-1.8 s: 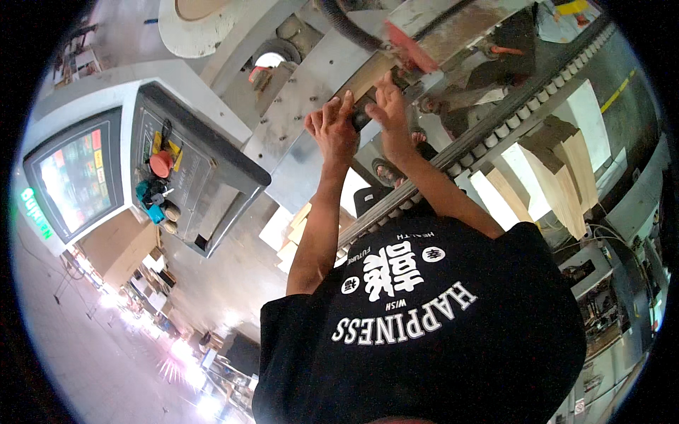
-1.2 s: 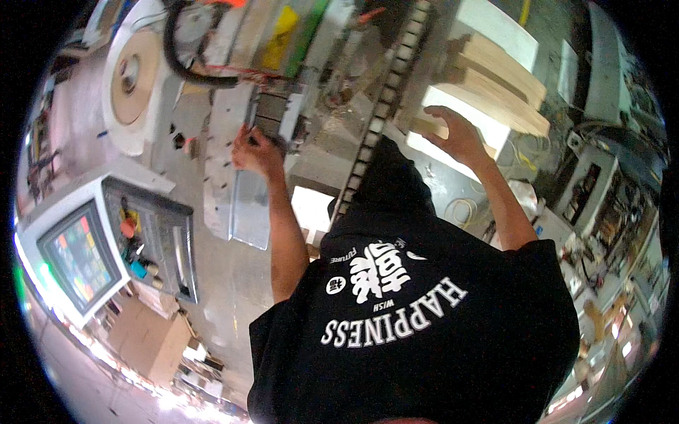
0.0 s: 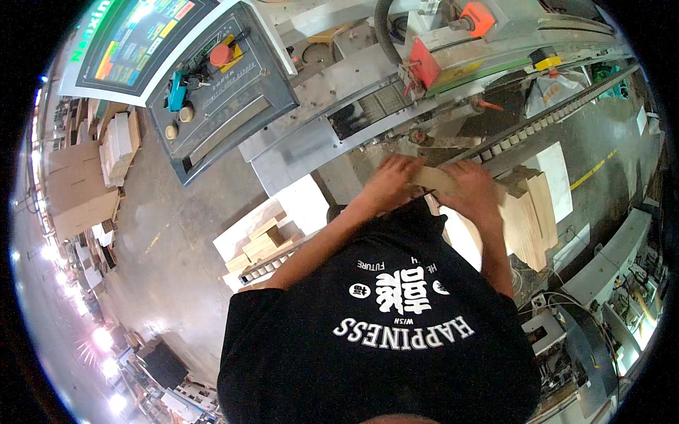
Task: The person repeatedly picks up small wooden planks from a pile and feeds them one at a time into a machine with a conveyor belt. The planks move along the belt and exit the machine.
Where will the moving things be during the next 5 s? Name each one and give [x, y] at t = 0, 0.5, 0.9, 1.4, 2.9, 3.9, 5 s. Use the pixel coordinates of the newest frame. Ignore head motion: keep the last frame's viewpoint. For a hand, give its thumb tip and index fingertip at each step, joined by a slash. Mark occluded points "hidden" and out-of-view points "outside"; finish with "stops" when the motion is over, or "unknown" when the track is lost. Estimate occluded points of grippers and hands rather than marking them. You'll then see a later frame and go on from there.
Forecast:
small wooden plank: [437, 180] [351, 122] [347, 110] [364, 103] hidden hidden hidden
small wooden plank: hidden [473, 220] [473, 220] [473, 220] [481, 205] [353, 104] [376, 92]
left hand: [419, 191]/[418, 160] [328, 144]/[317, 127] [315, 140]/[313, 127] [324, 139]/[332, 123] [386, 158]/[390, 149] [330, 129]/[324, 118] [346, 123]/[354, 104]
right hand: [446, 194]/[448, 167] [377, 133]/[370, 128] [350, 118]/[357, 112] [369, 116]/[376, 107] [474, 233]/[485, 217] [354, 125]/[363, 116] [397, 108]/[391, 101]

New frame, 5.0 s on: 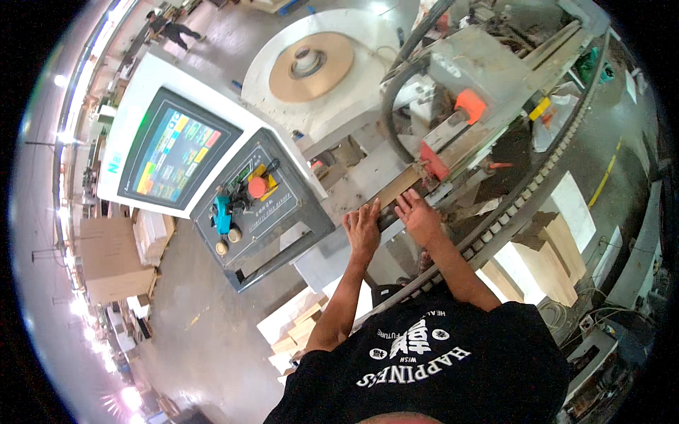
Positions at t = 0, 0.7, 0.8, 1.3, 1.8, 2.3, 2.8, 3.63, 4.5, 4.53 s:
small wooden plank: [502, 280] [502, 280] [502, 280] [502, 282] [477, 251] [380, 213] [370, 207] [394, 188] hidden hidden
left hand: [373, 218]/[377, 200] [379, 196]/[367, 189] [378, 211]/[369, 203] [408, 234]/[403, 222] [441, 263]/[441, 237] [365, 238]/[351, 224] [345, 238]/[341, 226] [373, 222]/[378, 200] [369, 239]/[368, 234] [370, 240]/[369, 235]
right hand: [416, 196]/[409, 188] [470, 259]/[477, 239] [482, 281]/[494, 257] [503, 286]/[507, 277] [463, 259]/[465, 245] [405, 244]/[408, 224] [377, 214]/[385, 200] [407, 199]/[406, 189] [494, 291]/[510, 264] [495, 292]/[510, 265]

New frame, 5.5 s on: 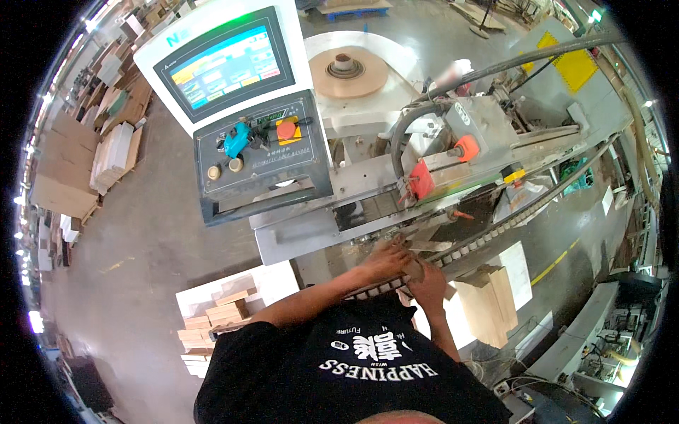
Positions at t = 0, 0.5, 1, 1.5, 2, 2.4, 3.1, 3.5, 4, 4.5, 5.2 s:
small wooden plank: [421, 276] [350, 213] [344, 206] [365, 200] [385, 193] hidden hidden hidden hidden hidden hidden
small wooden plank: hidden [437, 314] [437, 314] [437, 314] [437, 314] [437, 314] [439, 305] [422, 281] [360, 226] [354, 203] [370, 198]
left hand: [400, 272]/[410, 255] [327, 229]/[322, 213] [309, 227]/[310, 213] [324, 223]/[331, 214] [354, 215]/[366, 200] [362, 199]/[365, 195] [381, 245]/[385, 240] [410, 284]/[422, 263] [333, 240]/[327, 221] [318, 225]/[319, 214] [333, 223]/[345, 210]
right hand: [411, 279]/[419, 261] [383, 237]/[378, 226] [356, 211]/[356, 209] [379, 206]/[374, 203] [375, 213]/[376, 203] [417, 271]/[424, 261] [438, 325]/[447, 312] [426, 293]/[433, 275] [366, 243]/[371, 231] [347, 216]/[348, 208] [373, 213]/[371, 204]

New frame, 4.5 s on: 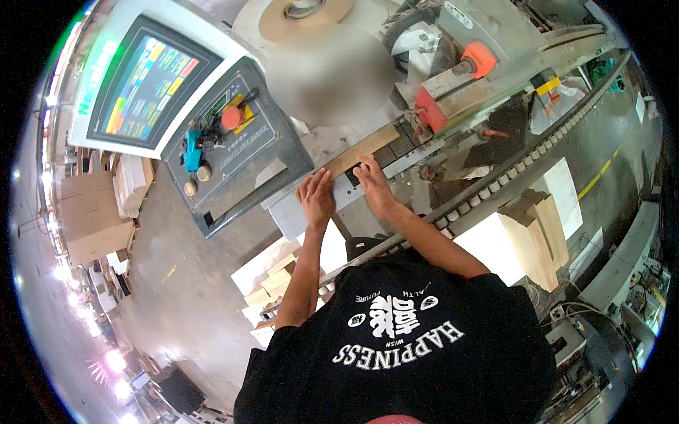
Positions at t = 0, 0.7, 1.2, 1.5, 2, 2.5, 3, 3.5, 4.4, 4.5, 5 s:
small wooden plank: [360, 152] [377, 141] [394, 132] hidden hidden hidden hidden hidden hidden hidden hidden
stack of wooden planks: [527, 252] [527, 252] [527, 252] [527, 252] [527, 252] [527, 252] [527, 252] [527, 252] [520, 245] [516, 244] [508, 241]
left hand: [331, 183]/[328, 171] [347, 176]/[355, 159] [370, 149]/[369, 142] [352, 196]/[351, 188] [333, 273]/[326, 266] [344, 262]/[341, 259] [327, 265]/[328, 267] [321, 262]/[323, 263] [488, 193]/[481, 189] [484, 196]/[480, 192] [481, 202]/[478, 196]
right hand: [356, 170]/[358, 156] [386, 156]/[382, 144] [400, 193]/[403, 182] [414, 187]/[419, 178] [415, 207]/[420, 206] [424, 200]/[427, 197] [417, 205]/[427, 206] [416, 210]/[421, 209] [541, 274]/[526, 259] [539, 271]/[526, 257] [522, 267]/[519, 262]

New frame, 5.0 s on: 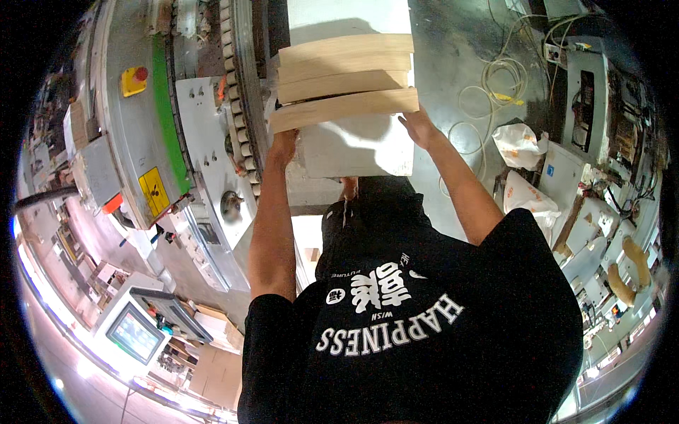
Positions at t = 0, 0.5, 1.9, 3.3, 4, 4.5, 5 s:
stack of wooden planks: [345, 109] [343, 150] [328, 168] stops
small wooden plank: hidden hidden [226, 236] [197, 216] hidden hidden hidden
small wooden plank: hidden hidden [346, 143] [346, 143] [340, 152] [315, 166] [235, 206]
left hand: [293, 119]/[294, 113] [298, 157]/[294, 144] [237, 239]/[224, 240] [222, 240]/[209, 232] [199, 211]/[197, 209] [272, 235]/[257, 228] [242, 235]/[228, 235]
right hand: [398, 98]/[401, 90] [399, 134]/[397, 122] [281, 226]/[281, 213] [194, 218]/[197, 201] [290, 203]/[268, 175] [325, 180]/[311, 158] [236, 233]/[220, 225]

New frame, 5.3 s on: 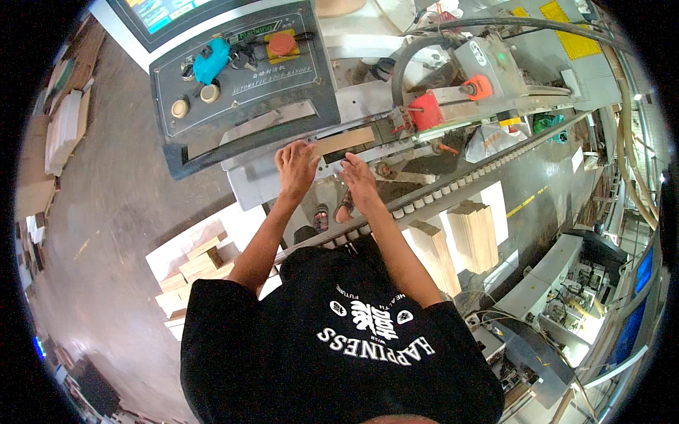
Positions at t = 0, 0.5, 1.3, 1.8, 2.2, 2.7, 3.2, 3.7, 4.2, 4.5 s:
small wooden plank: [335, 143] [337, 137] [363, 132] [380, 120] hidden hidden hidden hidden hidden hidden
small wooden plank: [445, 257] [445, 257] [445, 257] [445, 257] [437, 257] [453, 244] [373, 178] [332, 135] [335, 136] [347, 133]
left hand: [317, 160]/[313, 147] [283, 171]/[290, 160] [331, 152]/[345, 139] [346, 130]/[348, 125] [334, 185]/[335, 177] [407, 233]/[422, 217] [343, 198]/[339, 179] [314, 154]/[304, 142] [280, 174]/[286, 163] [291, 171]/[297, 160]
right hand: [349, 165]/[349, 155] [331, 149]/[342, 139] [369, 141]/[377, 133] [404, 213]/[420, 194] [427, 262]/[442, 251] [445, 252]/[457, 247] [380, 225]/[394, 199] [340, 165]/[343, 153] [349, 149]/[340, 140] [365, 146]/[355, 138]

